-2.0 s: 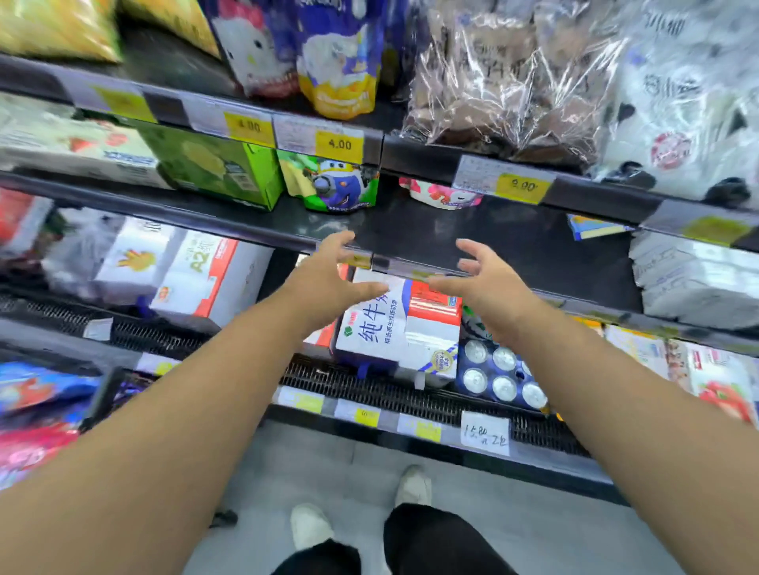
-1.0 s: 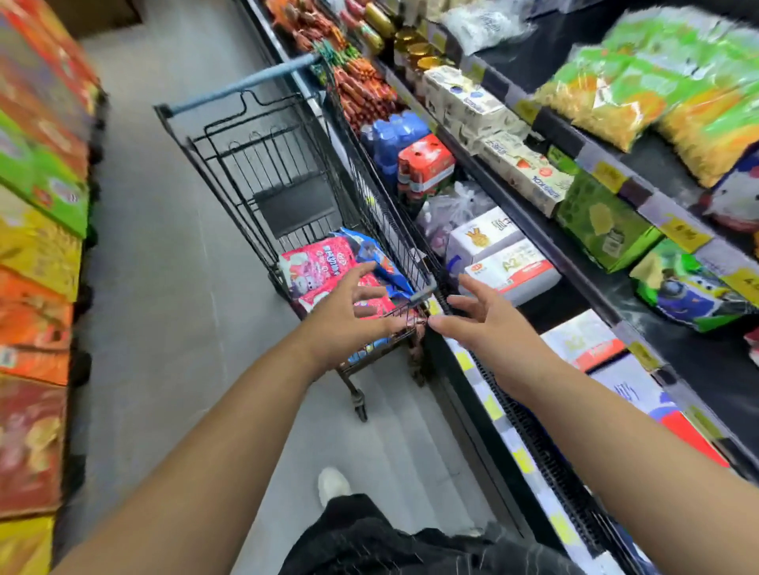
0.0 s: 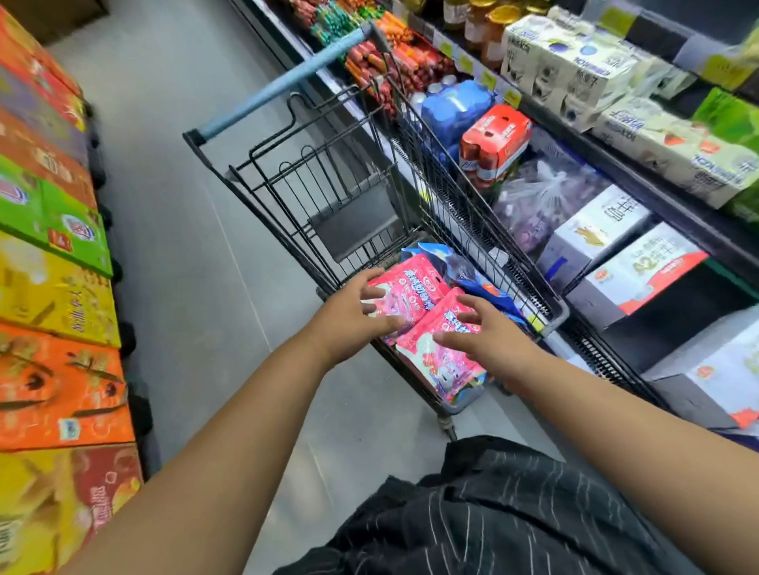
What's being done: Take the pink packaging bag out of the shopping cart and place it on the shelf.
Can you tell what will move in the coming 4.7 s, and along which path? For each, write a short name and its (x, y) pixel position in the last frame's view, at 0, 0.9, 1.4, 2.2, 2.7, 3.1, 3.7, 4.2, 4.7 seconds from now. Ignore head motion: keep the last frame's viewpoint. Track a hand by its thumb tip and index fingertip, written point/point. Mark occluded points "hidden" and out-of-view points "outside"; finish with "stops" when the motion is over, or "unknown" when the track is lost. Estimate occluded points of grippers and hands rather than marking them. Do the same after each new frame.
pink cheese stick pouch: (407, 294) (407, 294) (404, 297) (400, 293) (396, 270) (417, 238) (606, 344) outside outside
pink cheese stick pouch: (447, 346) (447, 346) (450, 342) (439, 331) (445, 316) (483, 298) outside outside outside
left hand: (406, 321)/(385, 272) (390, 280)/(401, 250) (382, 301)/(396, 266) (383, 303)/(402, 284) (374, 274)/(398, 253) (391, 253)/(418, 221) (586, 414)/(618, 345) outside outside
right hand: (432, 336)/(453, 293) (426, 323)/(466, 317) (438, 344)/(484, 354) (432, 343)/(446, 341) (442, 333)/(460, 323) (488, 329)/(514, 311) outside outside outside

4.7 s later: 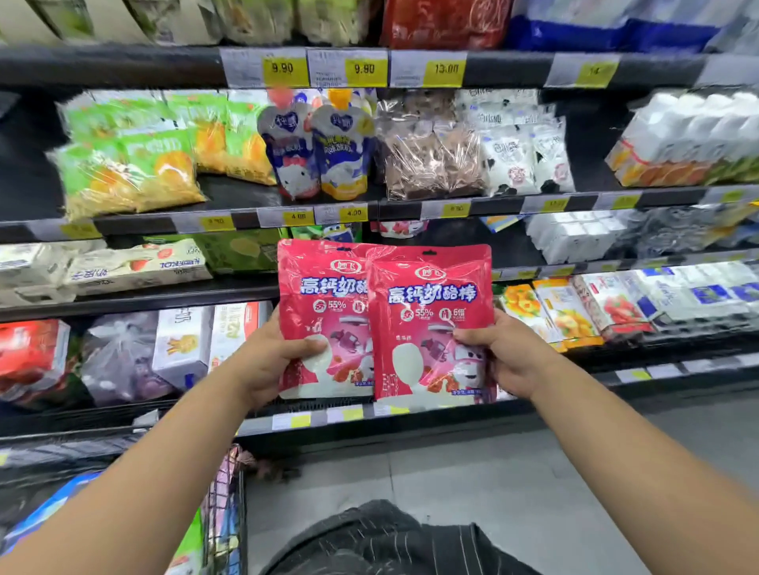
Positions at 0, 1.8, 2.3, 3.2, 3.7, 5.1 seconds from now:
pink cheese stick pouch: (328, 320) hidden hidden (401, 251) (411, 232) (414, 233)
pink cheese stick pouch: (432, 327) hidden hidden (412, 209) hidden hidden

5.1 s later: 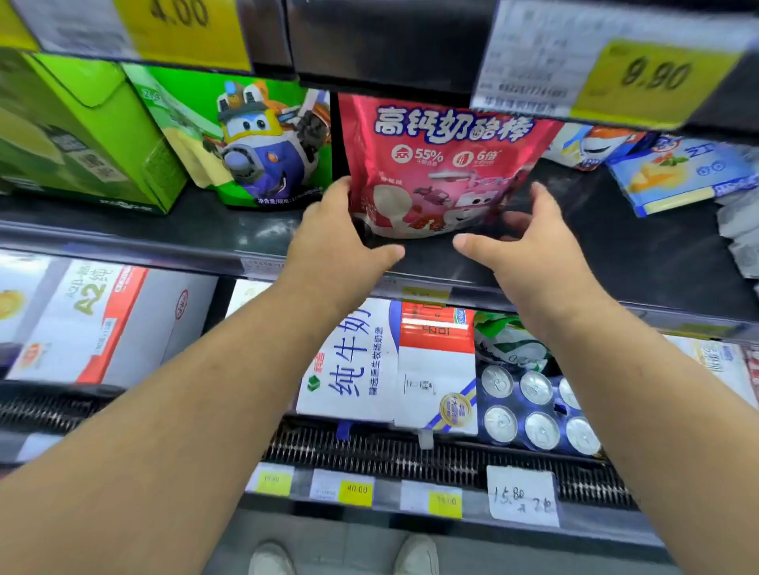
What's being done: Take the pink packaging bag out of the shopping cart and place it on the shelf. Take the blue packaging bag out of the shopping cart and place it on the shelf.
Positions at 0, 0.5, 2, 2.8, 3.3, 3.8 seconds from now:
left hand: (401, 245)/(348, 172) (159, 444)/(21, 280) unknown
right hand: (458, 230)/(534, 174) (367, 376)/(429, 228) unknown

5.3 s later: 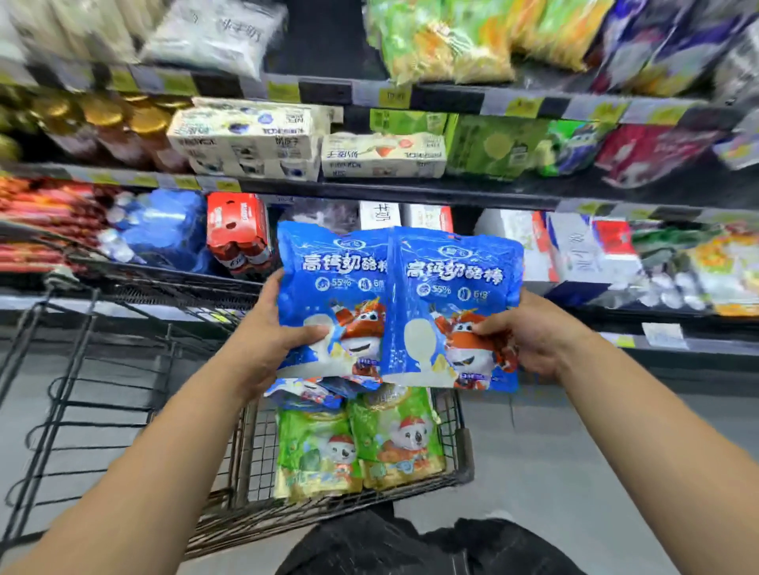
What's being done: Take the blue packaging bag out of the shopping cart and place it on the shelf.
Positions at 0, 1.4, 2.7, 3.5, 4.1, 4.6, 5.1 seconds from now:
blue cheese stick pouch: (454, 311) outside outside outside (727, 128) (711, 124) outside
blue cheese stick pouch: (336, 302) (743, 188) (717, 209) (623, 220) (669, 211) (712, 202) (751, 176)
left hand: (330, 333)/(309, 274) (713, 214)/(683, 152) (700, 233)/(679, 198) (610, 246)/(588, 204) unknown
right hand: (473, 332)/(459, 302) outside outside outside (736, 131)/(749, 115) (715, 150)/(723, 133) outside/(751, 180)

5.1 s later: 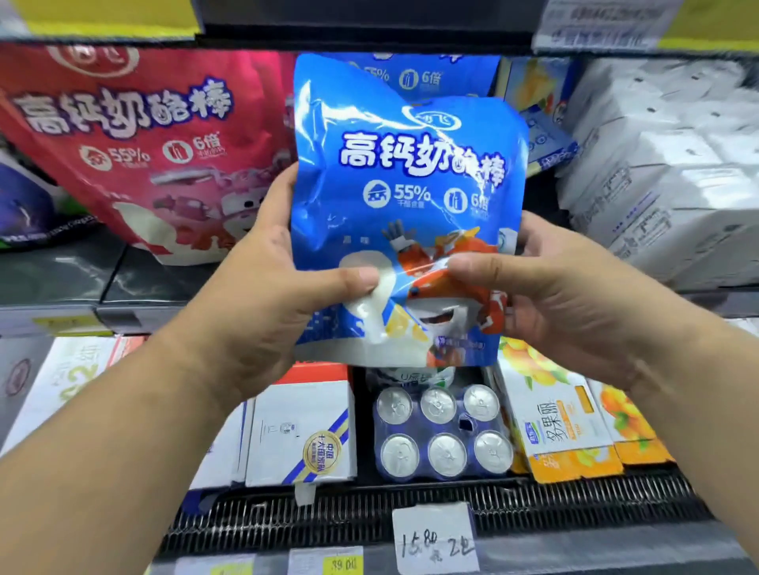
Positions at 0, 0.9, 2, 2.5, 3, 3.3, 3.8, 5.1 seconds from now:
blue cheese stick pouch: (406, 216) (425, 129) (406, 169) stops
left hand: (366, 292)/(351, 182) (388, 178)/(307, 88) (213, 537)/(175, 307) unknown
right hand: (459, 268)/(427, 226) (433, 170)/(483, 113) (385, 441)/(445, 256) unknown

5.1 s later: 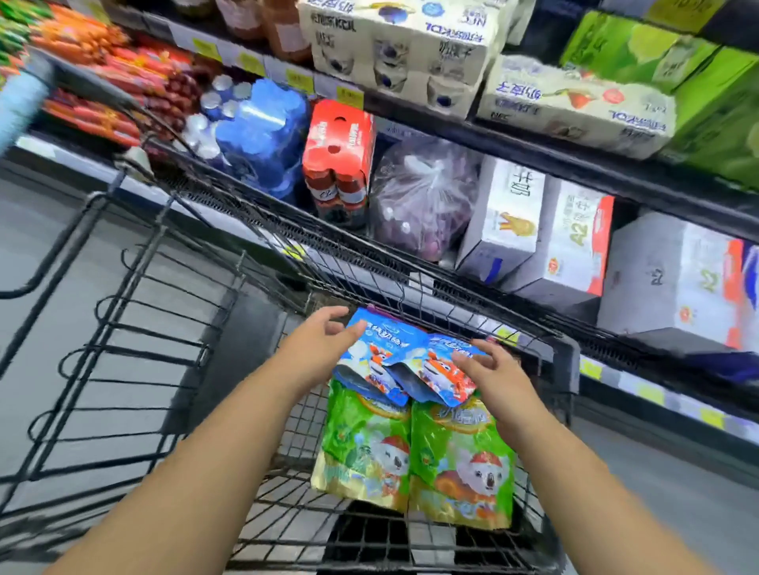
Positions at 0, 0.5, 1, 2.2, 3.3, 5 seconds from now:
blue cheese stick pouch: (377, 353) (377, 353) (374, 354) (464, 374) hidden outside
blue cheese stick pouch: (441, 369) (440, 371) (433, 365) (651, 422) hidden outside
left hand: (365, 320)/(350, 309) (375, 344)/(350, 324) (379, 348)/(363, 349) (422, 417)/(441, 304) outside outside
right hand: (447, 355)/(464, 344) (440, 366)/(485, 359) (422, 361)/(428, 362) (678, 475)/(672, 408) unknown

